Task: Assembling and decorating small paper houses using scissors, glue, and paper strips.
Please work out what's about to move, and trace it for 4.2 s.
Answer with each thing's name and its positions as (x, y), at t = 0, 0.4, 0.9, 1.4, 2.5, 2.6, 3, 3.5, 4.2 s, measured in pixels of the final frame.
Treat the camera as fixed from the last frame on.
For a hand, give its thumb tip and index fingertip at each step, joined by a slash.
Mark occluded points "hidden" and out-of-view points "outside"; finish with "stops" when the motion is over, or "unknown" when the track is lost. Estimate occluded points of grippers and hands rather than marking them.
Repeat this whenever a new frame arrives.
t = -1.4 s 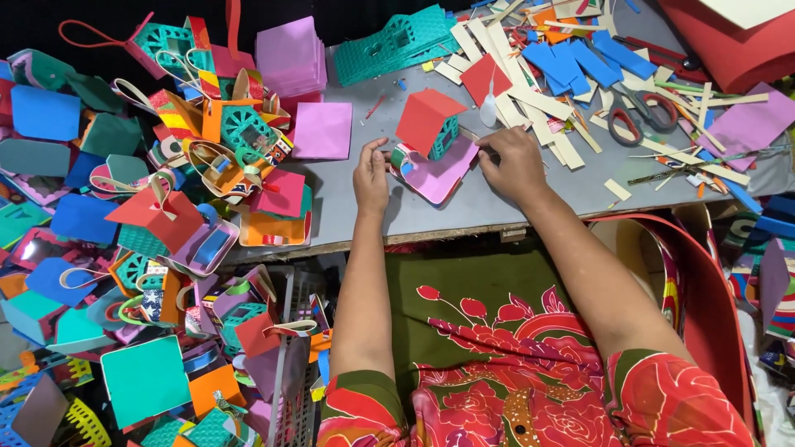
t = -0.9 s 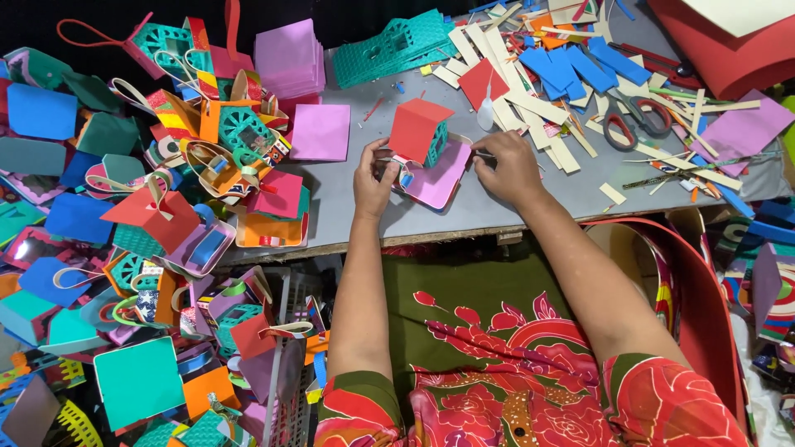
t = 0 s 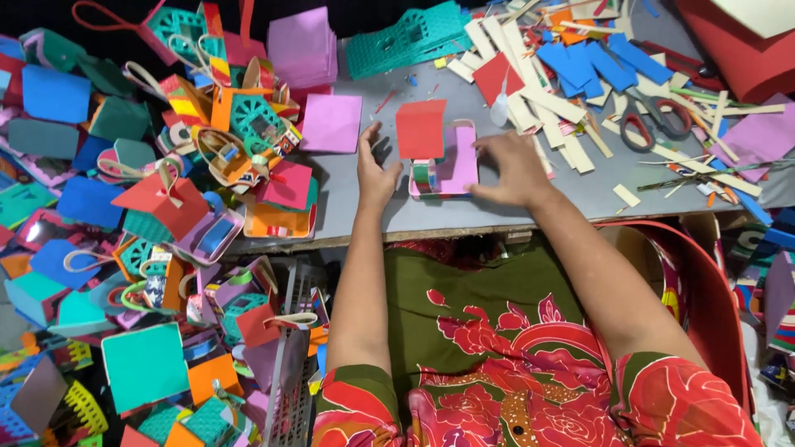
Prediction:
red-roofed toy house with purple base: (434, 148) (430, 140) (414, 130) (407, 126) (384, 112) (386, 111) (394, 113) (398, 114) (400, 114)
large scissors with gray and red handles: (645, 112) (645, 112) (648, 105) (653, 102) (455, 174) (454, 174) (453, 167) stops
left hand: (396, 165)/(378, 125) (422, 160)/(390, 120) (419, 156)/(371, 130) (406, 154)/(381, 125) (396, 150)/(359, 125) (397, 151)/(361, 126) (405, 152)/(367, 124) (409, 156)/(370, 124) (412, 158)/(372, 126)
right hand: (466, 187)/(473, 143) (525, 138)/(518, 131) (630, 116)/(662, 111) (662, 114)/(665, 122) (463, 183)/(463, 200) (460, 183)/(462, 200) (456, 177)/(456, 192) stops

